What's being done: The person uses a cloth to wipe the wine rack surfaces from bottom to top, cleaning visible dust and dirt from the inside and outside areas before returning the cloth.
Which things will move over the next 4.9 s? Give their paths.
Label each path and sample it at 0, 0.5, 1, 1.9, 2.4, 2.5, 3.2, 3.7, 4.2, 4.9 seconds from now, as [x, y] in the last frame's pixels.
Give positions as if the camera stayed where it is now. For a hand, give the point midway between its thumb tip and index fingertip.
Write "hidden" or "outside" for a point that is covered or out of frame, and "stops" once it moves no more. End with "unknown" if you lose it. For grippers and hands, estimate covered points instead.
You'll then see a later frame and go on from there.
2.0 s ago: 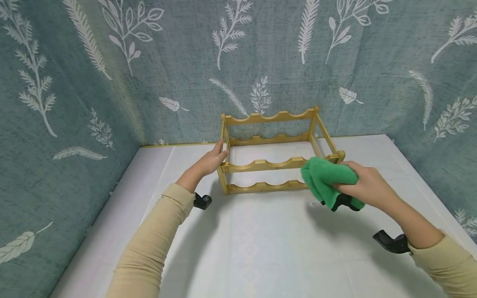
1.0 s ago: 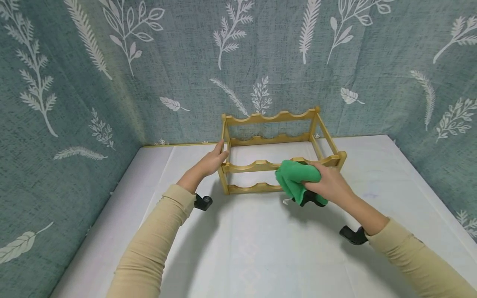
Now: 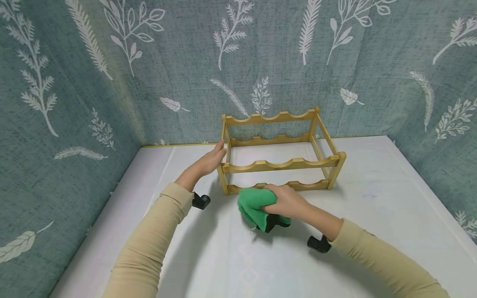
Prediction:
green cloth: [259, 208] [230, 203] [227, 181] [231, 184] [273, 165] [300, 155] [342, 154] [346, 158] [351, 168] [358, 182]
wooden wine rack: [278, 153] [278, 153] [278, 153] [278, 153] [278, 153] [277, 153] [277, 153] [278, 157] [279, 163] [282, 173]
left hand: [221, 143] [218, 144] [220, 144] [219, 145] [218, 145] [219, 145] [220, 147] [219, 150] [218, 157] [217, 167]
right hand: [256, 199] [229, 196] [228, 176] [231, 177] [274, 159] [301, 150] [339, 144] [342, 149] [347, 159] [354, 171]

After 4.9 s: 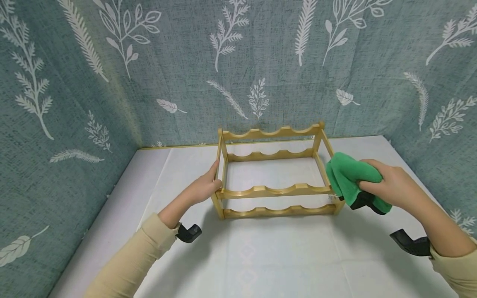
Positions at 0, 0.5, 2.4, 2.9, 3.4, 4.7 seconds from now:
green cloth: [355, 181] [355, 182] [261, 166] [287, 168] [290, 167] [304, 166]
right hand: [350, 171] [350, 171] [256, 162] [284, 161] [280, 160] [294, 157]

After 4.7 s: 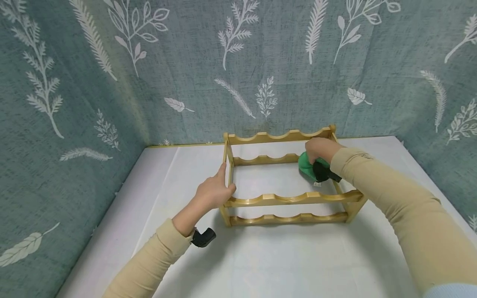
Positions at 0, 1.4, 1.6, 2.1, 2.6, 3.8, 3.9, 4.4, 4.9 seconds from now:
green cloth: [312, 167] [318, 144] [293, 146] [266, 146] [322, 143] [385, 159] [391, 160] [422, 153] [419, 156]
left hand: [223, 173] [223, 172] [223, 172] [222, 172] [224, 172] [273, 195] [273, 195] [253, 184] [232, 172]
right hand: [303, 158] [309, 134] [286, 138] [263, 141] [318, 136] unknown

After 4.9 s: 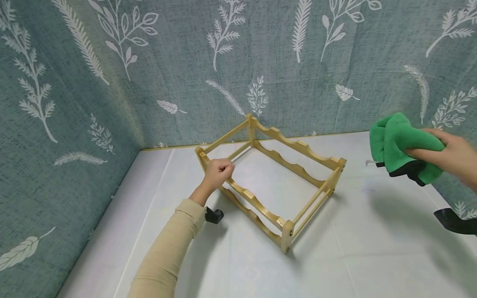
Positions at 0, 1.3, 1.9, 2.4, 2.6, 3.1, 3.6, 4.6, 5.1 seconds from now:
green cloth: [402, 148] [397, 152] [388, 156] [390, 157] [385, 159] [307, 213] [254, 238] [306, 232] [293, 241]
wooden wine rack: [272, 178] [277, 174] [276, 167] [275, 166] stops
left hand: [224, 170] [241, 182] [237, 167] [230, 158] [217, 157] [240, 167] [241, 166] [237, 160] [237, 159]
right hand: [401, 137] [391, 142] [386, 147] [386, 147] [381, 151] [302, 202] [249, 228] [301, 222] [285, 228]

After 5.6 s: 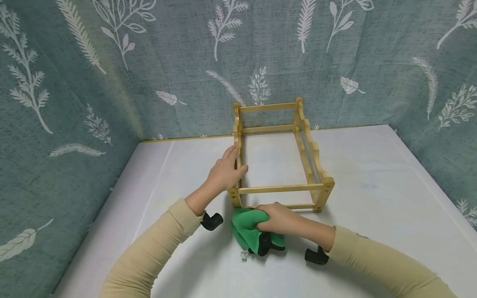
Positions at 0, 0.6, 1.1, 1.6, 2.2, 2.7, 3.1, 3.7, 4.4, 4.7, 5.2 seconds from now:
green cloth: [253, 231] [331, 231] [350, 207] [352, 203] [354, 199] [280, 223] [261, 209] [330, 210] [272, 209] [317, 206] [336, 208]
right hand: [253, 223] [323, 220] [339, 194] unknown

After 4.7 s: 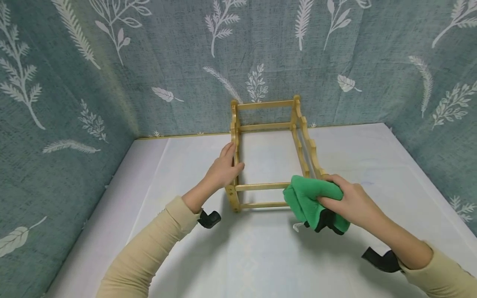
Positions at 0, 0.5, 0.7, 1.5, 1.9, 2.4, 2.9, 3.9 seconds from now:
green cloth: [314, 203] [332, 205] [343, 208] [383, 181] [386, 179] [381, 179] [376, 170] [293, 110]
wooden wine rack: [273, 155] [273, 155] [273, 155] [273, 156] [272, 158] [268, 163] [273, 166] [287, 171]
left hand: [233, 151] [233, 152] [233, 151] [277, 185] [275, 186] [259, 191] [270, 198] [285, 190]
right hand: [310, 188] [329, 191] [339, 191] [383, 169] [385, 167] [380, 167] [376, 158] [289, 101]

